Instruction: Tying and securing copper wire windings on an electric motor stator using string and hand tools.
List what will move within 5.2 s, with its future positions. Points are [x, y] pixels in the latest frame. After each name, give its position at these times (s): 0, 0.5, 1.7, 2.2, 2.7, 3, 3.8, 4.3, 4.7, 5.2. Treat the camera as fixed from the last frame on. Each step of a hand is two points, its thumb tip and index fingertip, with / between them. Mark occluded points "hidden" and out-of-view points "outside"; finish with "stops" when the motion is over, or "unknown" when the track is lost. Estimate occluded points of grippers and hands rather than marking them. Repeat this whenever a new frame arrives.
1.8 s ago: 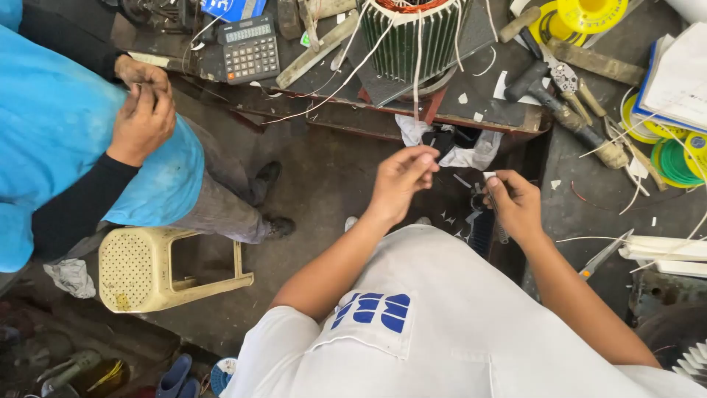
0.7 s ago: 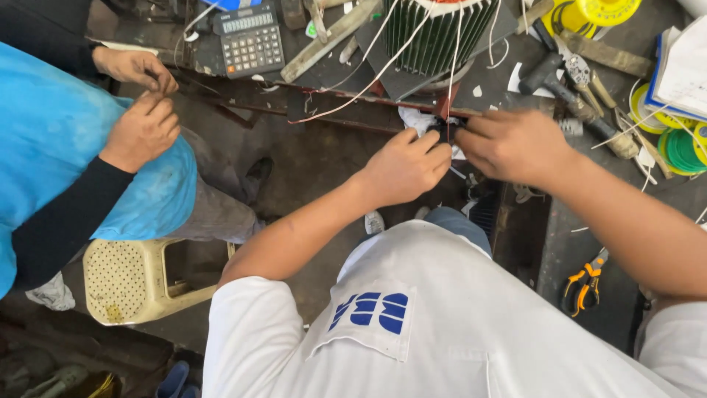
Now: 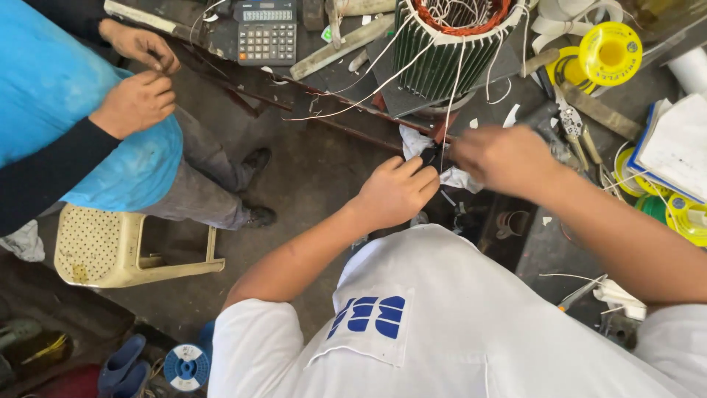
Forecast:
left hand: [430, 181]/[430, 184] [426, 166]/[450, 169] [446, 183]/[451, 180] [440, 182]/[447, 176] [441, 182]/[447, 178] [439, 185]/[445, 181] [444, 187]/[454, 185] [447, 188]/[457, 188] [450, 205]/[454, 197] [447, 176]/[460, 175]
right hand: [461, 158]/[468, 157] [448, 134]/[443, 131] [482, 142]/[488, 143] [472, 152]/[482, 148] [472, 169]/[481, 166] [467, 173]/[476, 169] [455, 161]/[456, 161] [456, 182]/[455, 182] [455, 195]/[456, 193] [484, 142]/[487, 141]

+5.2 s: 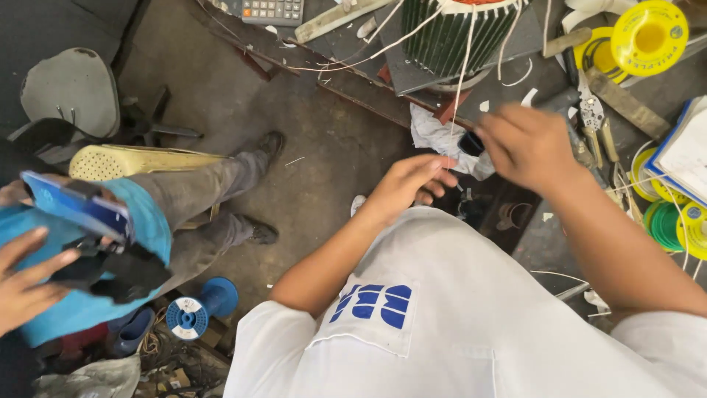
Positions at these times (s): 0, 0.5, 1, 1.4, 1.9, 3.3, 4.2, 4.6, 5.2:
metal utility knife: hidden hidden [457, 183] [510, 166] [480, 147] [456, 125] [474, 121] [482, 119] [461, 148]
left hand: [438, 162]/[453, 162] [443, 168]/[449, 168] [410, 183]/[419, 188] [440, 163]/[445, 157] [431, 161]/[439, 159] [430, 164]/[434, 168] [421, 174]/[428, 174] [427, 154]/[460, 160] [436, 174]/[447, 179]
right hand: [480, 129]/[484, 129] [448, 150]/[454, 156] [459, 184]/[463, 188] [518, 152]/[511, 160] [489, 145]/[485, 141] [463, 154]/[472, 156] [454, 126]/[463, 129] [486, 119]/[481, 119] [455, 150]/[461, 157]

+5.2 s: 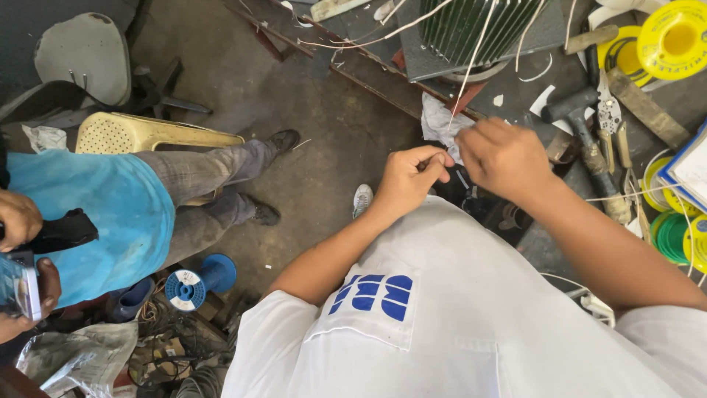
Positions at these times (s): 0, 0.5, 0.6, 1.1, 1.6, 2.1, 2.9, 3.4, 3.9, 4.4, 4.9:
metal utility knife: [468, 137] [449, 159] [486, 149] hidden hidden hidden [493, 188] [486, 174] [489, 149] [481, 115] [495, 113]
white sleeved lead wire: [471, 72] [473, 76] [473, 76] [473, 71] [469, 78] [470, 72] [479, 69] [452, 34] [473, 67] [466, 66] [467, 64]
left hand: [441, 161]/[452, 167] [429, 172]/[442, 176] [420, 160]/[442, 172] [437, 156]/[447, 158] [441, 161]/[449, 163] [440, 159]/[450, 162] [439, 159]/[447, 159] [393, 83]/[412, 89] [437, 159]/[444, 168] [425, 156]/[426, 171] [425, 168]/[429, 174]
right hand: [463, 138]/[467, 146] [451, 165]/[451, 167] [480, 150]/[479, 155] [455, 136]/[458, 139] [463, 150]/[462, 153] [456, 156]/[454, 157] [502, 157]/[498, 160] [486, 183]/[487, 167] [513, 164]/[499, 137] [500, 129]/[499, 103] [507, 135]/[515, 123]

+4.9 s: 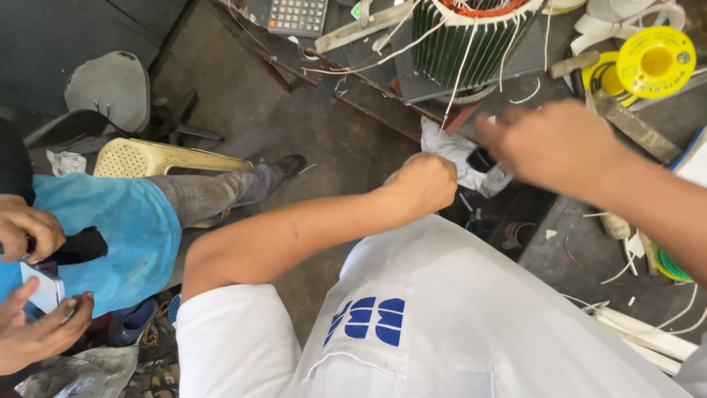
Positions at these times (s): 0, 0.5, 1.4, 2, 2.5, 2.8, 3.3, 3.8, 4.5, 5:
metal utility knife: [482, 124] [473, 131] [457, 135] [454, 131] [489, 170] [519, 154] [512, 161] [493, 38] [460, 148] [457, 119]
white sleeved lead wire: [457, 84] [458, 82] [447, 80] [447, 82] [446, 86] [464, 77] [465, 84] [482, 86] [444, 81] [442, 80]
left hand: [421, 181]/[426, 187] [427, 181]/[429, 182] [416, 164]/[417, 156] [414, 162]/[419, 160] [417, 167]/[420, 167] [394, 171]/[396, 176] [457, 164]/[461, 167] [507, 140]/[530, 125] [414, 143]/[415, 165] [409, 149]/[412, 159]
right hand: [494, 144]/[501, 133] [491, 141]/[487, 117] [467, 152]/[465, 136] [465, 150]/[463, 130] [491, 183]/[489, 165] [521, 166]/[520, 150] [516, 172]/[516, 155] [503, 60]/[492, 34] [471, 156]/[472, 141] [470, 126]/[470, 112]

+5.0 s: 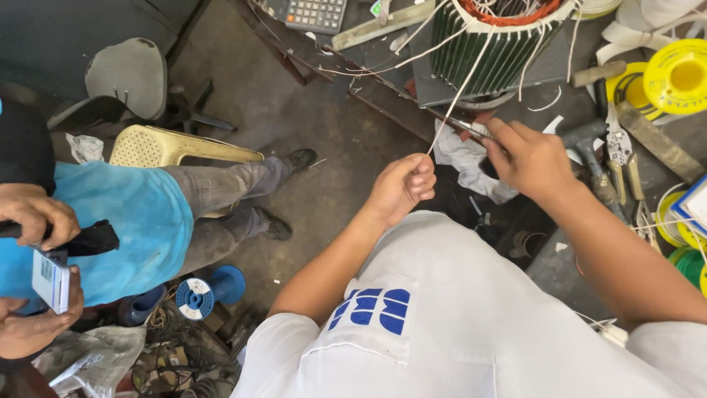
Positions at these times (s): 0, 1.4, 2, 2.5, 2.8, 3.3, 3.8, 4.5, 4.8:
metal utility knife: [473, 132] [471, 146] [456, 188] [470, 148] [449, 128] hidden hidden [482, 166] hidden
left hand: [422, 159]/[424, 169] [427, 174]/[438, 184] [423, 186]/[423, 197] [434, 173]/[425, 170] [415, 158]/[406, 166] [420, 163]/[423, 168] [428, 171]/[430, 177] [403, 166]/[408, 169] [441, 166]/[445, 173]
right hand: [486, 140]/[487, 126] [473, 166]/[471, 153] [468, 200]/[469, 186] [473, 153]/[472, 156] [454, 135]/[457, 134] [447, 133]/[449, 134] [440, 162]/[441, 162] [473, 177]/[480, 182] [462, 123]/[464, 121]

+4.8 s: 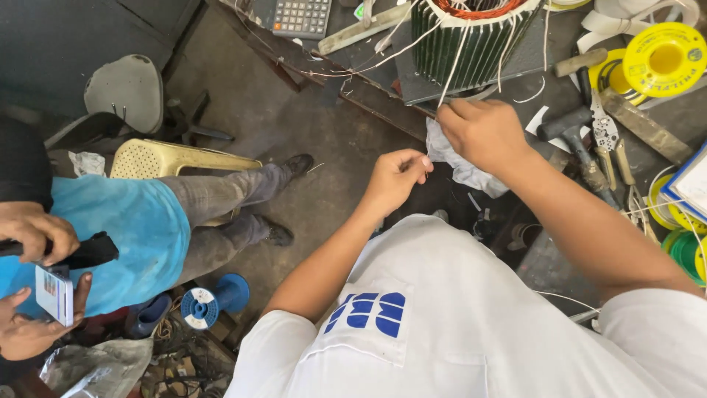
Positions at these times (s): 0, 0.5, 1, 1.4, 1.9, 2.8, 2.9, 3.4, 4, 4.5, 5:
metal utility knife: hidden hidden hidden hidden [486, 202] [435, 114] [434, 100] hidden hidden hidden hidden
green finned motor stator: [471, 42] [471, 42] [471, 42] [471, 42] [471, 42] [473, 32] [467, 32] [451, 46] stops
white sleeved lead wire: [449, 82] [445, 90] [444, 92] [550, 58] stops
white sleeved lead wire: [381, 63] [381, 63] [381, 63] [381, 63] [381, 63] [431, 82] [430, 82] [425, 96] [422, 111] [421, 112] [426, 106]
left hand: [426, 160]/[430, 167] [421, 171]/[427, 173] [420, 177]/[425, 177] [409, 189]/[411, 194] [421, 117]/[421, 91] [407, 162]/[417, 156] [398, 171]/[409, 164] [389, 192]/[400, 187] [385, 209]/[396, 201] [378, 214]/[386, 202] [378, 215]/[382, 205]
right hand: [442, 117]/[444, 115] [437, 153]/[438, 151] [432, 171]/[438, 172] [425, 190]/[432, 195] [486, 202]/[479, 203] [444, 117]/[445, 113] [435, 109]/[438, 105] [420, 159]/[430, 164] [442, 128]/[451, 133] [443, 158]/[451, 161] [421, 193]/[424, 194]

